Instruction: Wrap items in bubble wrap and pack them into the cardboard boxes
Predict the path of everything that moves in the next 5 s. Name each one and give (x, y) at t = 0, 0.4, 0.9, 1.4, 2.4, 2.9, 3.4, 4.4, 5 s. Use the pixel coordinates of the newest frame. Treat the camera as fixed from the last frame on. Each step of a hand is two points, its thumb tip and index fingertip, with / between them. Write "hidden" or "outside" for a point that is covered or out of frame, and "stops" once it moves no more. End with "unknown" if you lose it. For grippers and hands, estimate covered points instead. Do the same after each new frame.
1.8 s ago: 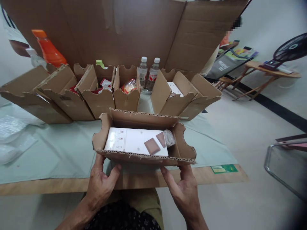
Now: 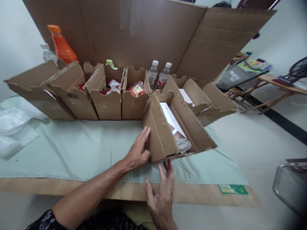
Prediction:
cardboard box with white carton: (173, 129) (174, 128) (166, 110) (159, 87) stops
cardboard box with bag of rice crackers: (135, 94) (135, 94) (135, 94) (135, 94) (133, 93) (131, 132) (173, 172) (134, 117) (131, 120)
left hand: (145, 152)/(151, 128) (145, 152)/(151, 128) (143, 146)/(147, 128) (144, 146)/(147, 130) (144, 145)/(149, 135) (101, 153)/(100, 142) (128, 171)/(129, 144) (111, 136)/(109, 127) (60, 148)/(66, 139)
right hand: (150, 177)/(160, 162) (148, 176)/(158, 161) (149, 154)/(150, 137) (150, 136)/(151, 124) (141, 105)/(140, 91) (148, 160)/(143, 163) (190, 217)/(195, 195) (150, 141)/(154, 140) (150, 157)/(151, 151)

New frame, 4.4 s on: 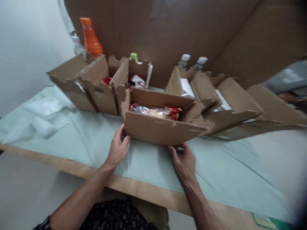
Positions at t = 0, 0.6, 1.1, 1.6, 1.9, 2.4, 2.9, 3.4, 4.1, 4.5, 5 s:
bubble wrap sheet: (47, 107) (47, 107) (40, 106) (128, 172) (148, 180) (140, 161) (140, 159) (140, 160) (142, 175) (143, 205) (143, 191)
left hand: (131, 134)/(129, 124) (86, 138)/(91, 131) (50, 116)/(43, 105) (117, 178)/(124, 173) (133, 195)/(139, 163) (114, 151)/(116, 136) (130, 173)/(136, 157) (130, 177)/(135, 159) (108, 157)/(107, 155) (140, 157)/(148, 152) (109, 213)/(134, 202)
right hand: (171, 146)/(174, 145) (168, 162)/(169, 156) (168, 161)/(169, 156) (160, 193)/(159, 151) (171, 178)/(170, 174) (172, 168)/(175, 163) (134, 162)/(130, 148) (181, 173)/(181, 162) (168, 183)/(175, 165) outside/(148, 228) outside/(151, 223)

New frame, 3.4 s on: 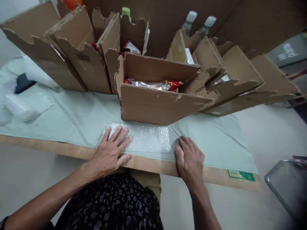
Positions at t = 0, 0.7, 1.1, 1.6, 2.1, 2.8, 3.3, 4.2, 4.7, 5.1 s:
cardboard box with bag of rice crackers: (158, 93) (158, 93) (158, 93) (158, 93) (158, 93) (158, 93) (158, 93) (158, 93) (158, 93) (162, 98)
bubble wrap sheet: (138, 138) (140, 152) (142, 176) (142, 166) (144, 147) (143, 145) (144, 142) (147, 170) (219, 154) (198, 95)
left hand: (129, 153)/(133, 137) (104, 137)/(103, 135) (139, 134)/(146, 129) (112, 184)/(135, 173) (130, 152)/(134, 139) (131, 151)/(135, 145) (134, 141)/(136, 136) (145, 175)/(153, 172) (132, 99)/(139, 84) (133, 112)/(139, 107)
right hand: (177, 146)/(177, 137) (166, 154)/(172, 139) (152, 208)/(148, 191) (160, 200)/(151, 187) (147, 176)/(145, 164) (148, 162)/(143, 156) (149, 156)/(146, 148) (150, 176)/(145, 161) (235, 151)/(215, 146) (204, 96)/(205, 98)

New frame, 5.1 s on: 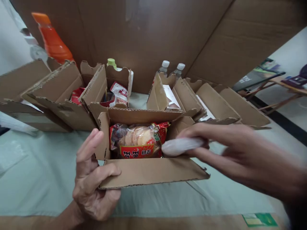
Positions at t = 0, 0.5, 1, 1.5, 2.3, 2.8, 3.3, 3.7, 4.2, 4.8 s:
cardboard box with bag of rice crackers: (146, 153) (143, 143) (145, 142) (124, 168) (135, 182) (124, 175) (125, 160) (121, 155) (131, 154) (136, 152)
bubble wrap sheet: (182, 146) (146, 92) stops
left hand: (115, 174)/(120, 171) (114, 165)/(97, 146) (127, 166)/(115, 140) (92, 208)/(74, 173) outside/(87, 208) outside/(113, 211) outside/(126, 216) outside/(132, 216) outside/(148, 216) outside/(158, 210)
right hand: (188, 146)/(190, 146) (216, 142)/(204, 129) (172, 163)/(172, 148) (173, 220)/(171, 183) (176, 198)/(175, 175) (162, 161)/(159, 138) (159, 146)/(159, 128) (150, 158)/(153, 131) (158, 155)/(155, 129) (164, 163)/(154, 134)

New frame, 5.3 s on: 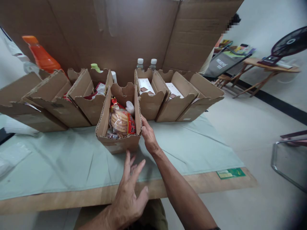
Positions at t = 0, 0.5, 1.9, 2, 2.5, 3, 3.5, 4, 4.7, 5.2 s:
cardboard box with bag of rice crackers: (120, 120) (121, 108) (124, 80) stops
cardboard box with dark red item and packet: (91, 95) (91, 95) (91, 95) (91, 95) (91, 95) (74, 113) (121, 141) (125, 123) (128, 115) (124, 120)
bubble wrap sheet: (11, 161) (11, 161) (11, 161) (11, 161) (11, 161) (11, 161) (11, 161) (11, 161) (11, 161) outside
left hand: (139, 185)/(144, 161) (136, 157)/(139, 141) (134, 172)/(140, 157) (129, 177)/(135, 163) (109, 152)/(112, 145) (69, 142)/(64, 136) (82, 157)/(71, 142) (107, 146)/(98, 128) (113, 146)/(107, 129) (21, 162)/outside
right hand: (142, 127)/(135, 113) (141, 126)/(136, 117) (135, 129)/(132, 130) (134, 131)/(132, 130) (100, 107)/(97, 90) (96, 127)/(95, 129) (168, 157)/(176, 132) (149, 138)/(152, 127) (148, 138)/(150, 137) (149, 147)/(151, 138)

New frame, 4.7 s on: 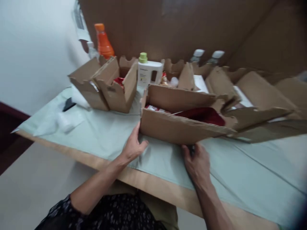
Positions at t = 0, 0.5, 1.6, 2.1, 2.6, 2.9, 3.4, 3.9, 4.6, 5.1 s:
bubble wrap sheet: (70, 121) (65, 121) (145, 167) (154, 172) (150, 161) (158, 162) (149, 158) (154, 159) (157, 161) (131, 162)
left hand: (146, 141)/(143, 122) (80, 128)/(67, 118) (119, 149)/(120, 141) (143, 158)/(144, 149) (120, 141)/(117, 142) (118, 148)/(116, 143) (122, 150)/(123, 140) (132, 160)/(137, 151) (123, 150)/(120, 151) (120, 122)/(122, 113)
right hand: (183, 145)/(185, 144) (182, 154)/(185, 145) (154, 172)/(152, 166) (165, 176)/(162, 172) (180, 178)/(177, 169) (196, 166)/(206, 153) (178, 164)/(177, 154) (185, 173)/(188, 159) (198, 169)/(196, 169) (143, 201)/(145, 175)

